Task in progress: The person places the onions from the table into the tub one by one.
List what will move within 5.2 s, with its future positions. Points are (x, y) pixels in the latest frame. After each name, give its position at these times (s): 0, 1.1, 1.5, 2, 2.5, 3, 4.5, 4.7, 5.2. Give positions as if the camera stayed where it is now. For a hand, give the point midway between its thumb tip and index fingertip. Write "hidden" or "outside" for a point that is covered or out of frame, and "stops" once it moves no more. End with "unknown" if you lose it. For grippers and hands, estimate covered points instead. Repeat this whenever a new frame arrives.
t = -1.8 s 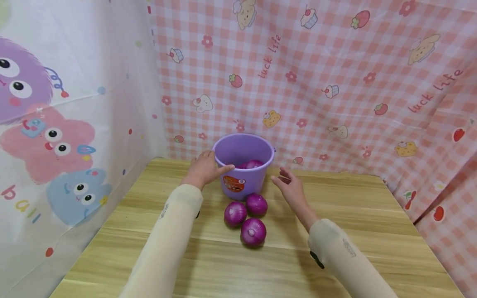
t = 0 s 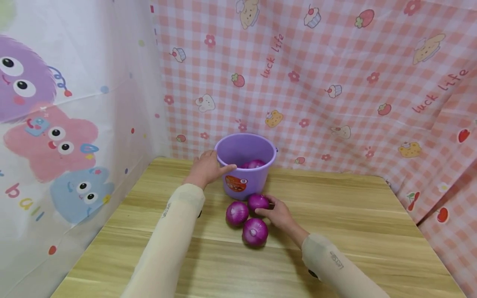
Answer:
purple onion: (259, 204) (269, 191) (279, 178) (280, 157) (265, 148) (250, 164) stops
right hand: (258, 199) (268, 187) (278, 176) (277, 156) (264, 147) (255, 148) (260, 187) (261, 200) (256, 223)

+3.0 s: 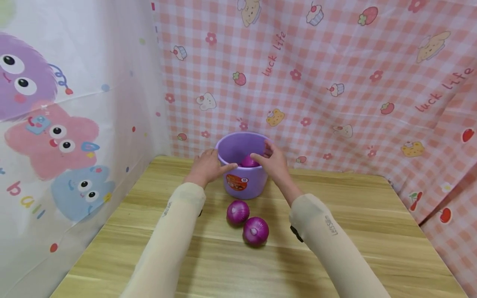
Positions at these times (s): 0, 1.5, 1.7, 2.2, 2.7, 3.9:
purple onion: (256, 231) (256, 231) (256, 231) (256, 231) (255, 230) (262, 191)
right hand: (256, 147) (261, 186) (261, 199) (257, 222) (253, 224) (262, 186)

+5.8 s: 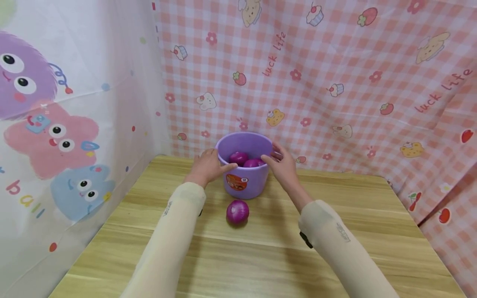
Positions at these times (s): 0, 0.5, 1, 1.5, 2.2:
right hand: (266, 149) (265, 172) (244, 199) (237, 207) (243, 201)

